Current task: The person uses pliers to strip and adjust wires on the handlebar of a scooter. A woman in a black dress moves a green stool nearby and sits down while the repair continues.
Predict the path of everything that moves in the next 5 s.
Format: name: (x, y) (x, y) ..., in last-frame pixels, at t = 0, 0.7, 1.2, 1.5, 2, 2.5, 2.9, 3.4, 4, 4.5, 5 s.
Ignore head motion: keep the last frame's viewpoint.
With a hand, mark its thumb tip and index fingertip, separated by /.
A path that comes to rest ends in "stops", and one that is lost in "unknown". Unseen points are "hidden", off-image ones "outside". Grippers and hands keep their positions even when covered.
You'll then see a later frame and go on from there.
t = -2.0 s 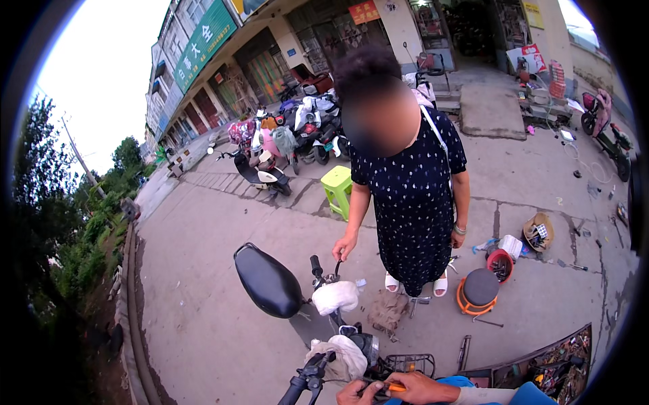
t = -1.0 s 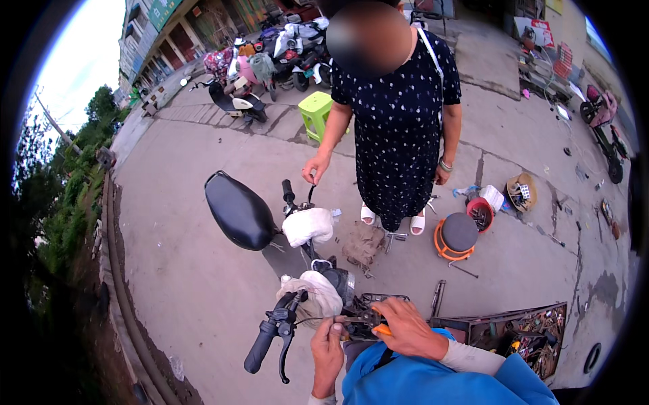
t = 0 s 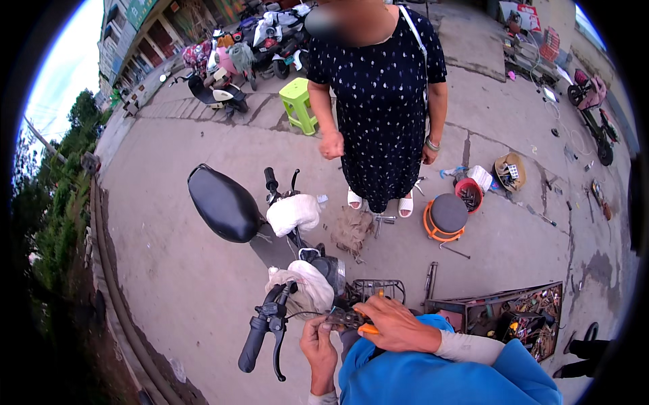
orange-handled pliers: (354, 321) (355, 328) (360, 329) (362, 329) (362, 326) (363, 319) (377, 297) (356, 295) (348, 294) (342, 290) (354, 282)
left hand: (326, 321)/(331, 319) (335, 328)/(336, 327) (351, 335)/(346, 330) (356, 332)/(346, 331) (351, 330)/(347, 329) (351, 327)/(340, 335) (337, 322)/(338, 318) (340, 326)/(342, 321) (339, 324)/(338, 319) (324, 314)/(325, 311) (338, 316)/(336, 309)
right hand: (364, 333)/(359, 308) (364, 337)/(358, 315) (369, 337)/(372, 326) (371, 337)/(370, 325) (367, 336)/(371, 320) (370, 324)/(378, 307) (370, 312)/(373, 297) (348, 310)/(348, 297) (341, 310)/(342, 301) (337, 308)/(338, 297) (343, 302)/(342, 295)

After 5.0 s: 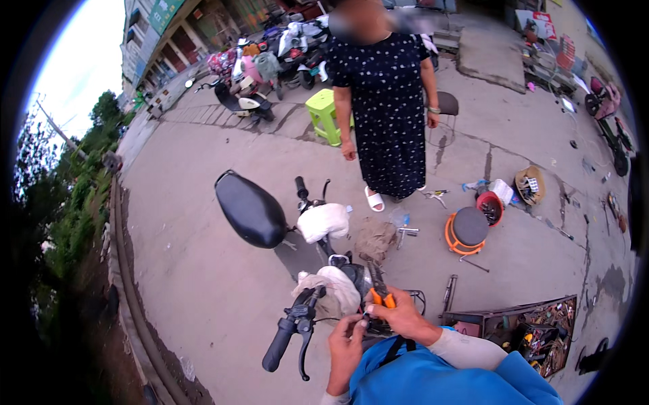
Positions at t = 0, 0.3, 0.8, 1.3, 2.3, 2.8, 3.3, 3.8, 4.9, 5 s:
orange-handled pliers: (380, 289) (385, 290) (388, 304) (382, 315) (375, 323) (374, 322) (374, 323) (374, 324) (399, 298) (391, 297)
left hand: (363, 321)/(361, 314) (357, 321)/(359, 319) (350, 318)/(352, 317) (349, 320)/(352, 316) (350, 322)/(354, 320) (353, 325)/(356, 322) (356, 324)/(358, 323) (366, 326)/(365, 324) (354, 322)/(357, 327) (357, 323)/(361, 329)
right hand: (369, 307)/(368, 301) (373, 306)/(374, 300) (383, 316)/(386, 302) (394, 320)/(390, 298) (384, 330)/(381, 309) (382, 328)/(380, 311) (382, 330)/(384, 320) (383, 334)/(385, 322) (387, 312)/(389, 305) (375, 314)/(375, 306)

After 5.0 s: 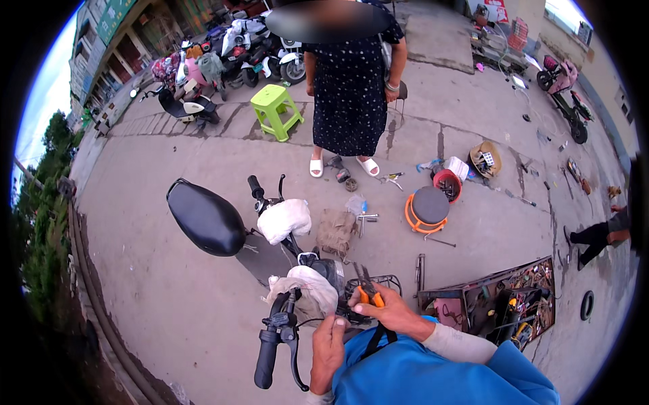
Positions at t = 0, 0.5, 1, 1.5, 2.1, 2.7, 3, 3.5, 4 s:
orange-handled pliers: (368, 289) (348, 291) (350, 282) (350, 284) (357, 309) stops
thin black electrical wire: (311, 319) (310, 323) (306, 322) (302, 323) stops
left hand: (339, 321)/(345, 326) (346, 324)/(347, 324) (340, 314)/(339, 313) (336, 310)/(333, 307) (329, 311)/(328, 309) (327, 313)/(326, 312) stops
right hand: (356, 309)/(354, 300) (339, 312)/(340, 304) (341, 302)/(340, 296) (343, 302)/(341, 294) (371, 312)/(364, 297) (368, 314)/(360, 301) (367, 315)/(360, 301) (366, 314)/(361, 302) (367, 314)/(366, 303)

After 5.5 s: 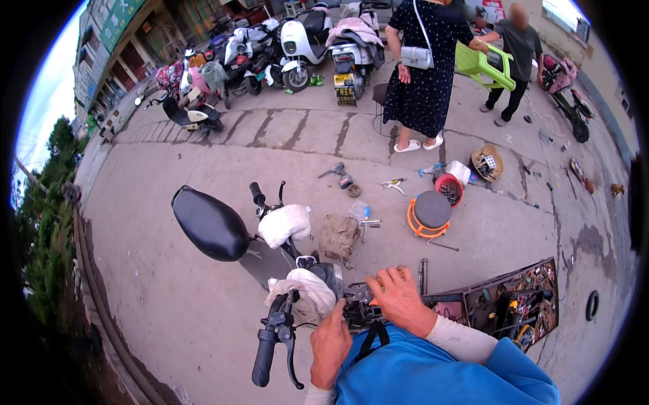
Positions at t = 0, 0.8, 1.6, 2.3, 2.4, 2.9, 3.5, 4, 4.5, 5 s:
orange-handled pliers: (366, 297) (347, 300) (349, 303) (354, 308) (356, 312) (352, 317) (352, 317) (397, 274) (346, 303) (342, 303)
left hand: (343, 320)/(341, 302) (333, 322)/(333, 321) (326, 319)/(327, 316) (325, 317)/(328, 317) (324, 317)/(326, 316) (324, 317)/(326, 315) (325, 316)/(328, 316) (327, 324)/(328, 324) (332, 324)/(334, 321) (332, 327)/(326, 326)
right hand: (378, 297)/(373, 279) (341, 313)/(342, 304) (341, 313)/(343, 300) (362, 315)/(356, 298) (366, 317)/(359, 300) (366, 321)/(356, 306) (364, 320)/(361, 308) (379, 284)/(386, 276) (339, 314)/(337, 306) (334, 313)/(336, 304)

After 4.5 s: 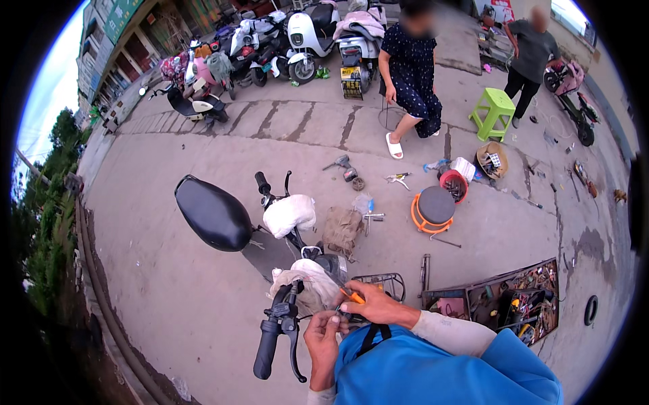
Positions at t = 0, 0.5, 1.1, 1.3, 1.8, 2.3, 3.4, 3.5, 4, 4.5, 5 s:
orange-handled pliers: (351, 295) (347, 295) (340, 294) (338, 292) (331, 299) (349, 293) (356, 308) (355, 308) (359, 305) (392, 271) (387, 298)
left hand: (337, 316)/(338, 313) (336, 319)/(330, 318) (321, 309)/(320, 305) (317, 309)/(311, 302) (329, 312)/(326, 308) (327, 307)/(329, 307) (331, 307)/(332, 305) (331, 306)/(332, 305) (331, 305)/(332, 304) (326, 311)/(328, 312) (340, 310)/(338, 298)
right hand: (344, 306)/(342, 298) (339, 305)/(340, 296) (342, 299)/(337, 297) (338, 299)/(335, 297) (331, 306)/(329, 297) (351, 299)/(348, 284) (369, 313)/(363, 297) (369, 313)/(363, 297) (370, 310)/(369, 297) (397, 280)/(400, 264) (388, 307)/(390, 283)

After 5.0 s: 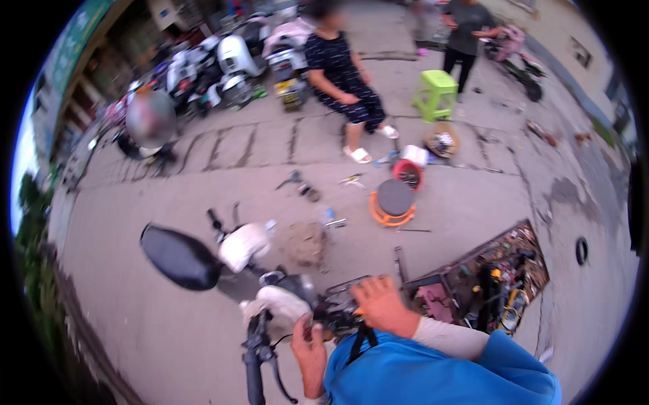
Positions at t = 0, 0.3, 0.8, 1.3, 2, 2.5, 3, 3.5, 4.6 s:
orange-handled pliers: (354, 307) (356, 317) (494, 276) (500, 286) (508, 301) (508, 301) (508, 301) (508, 301) hidden
thin black electrical wire: hidden hidden hidden hidden (288, 333) (280, 334) (279, 340) (277, 332) (285, 320)
left hand: (314, 329)/(308, 318) (313, 337)/(303, 321) (309, 332)/(304, 323) (309, 330)/(305, 324) (307, 332)/(307, 328) (296, 319)/(297, 317) (290, 319)/(287, 314) (274, 306)/(279, 301) (287, 322)/(286, 319)
right hand: (360, 314)/(353, 291) (356, 322)/(356, 299) (476, 281)/(495, 269) (518, 263)/(526, 252) (317, 328)/(313, 324) (308, 308)/(305, 308) (305, 303)/(303, 304) (299, 298)/(298, 299) (291, 313)/(288, 314)

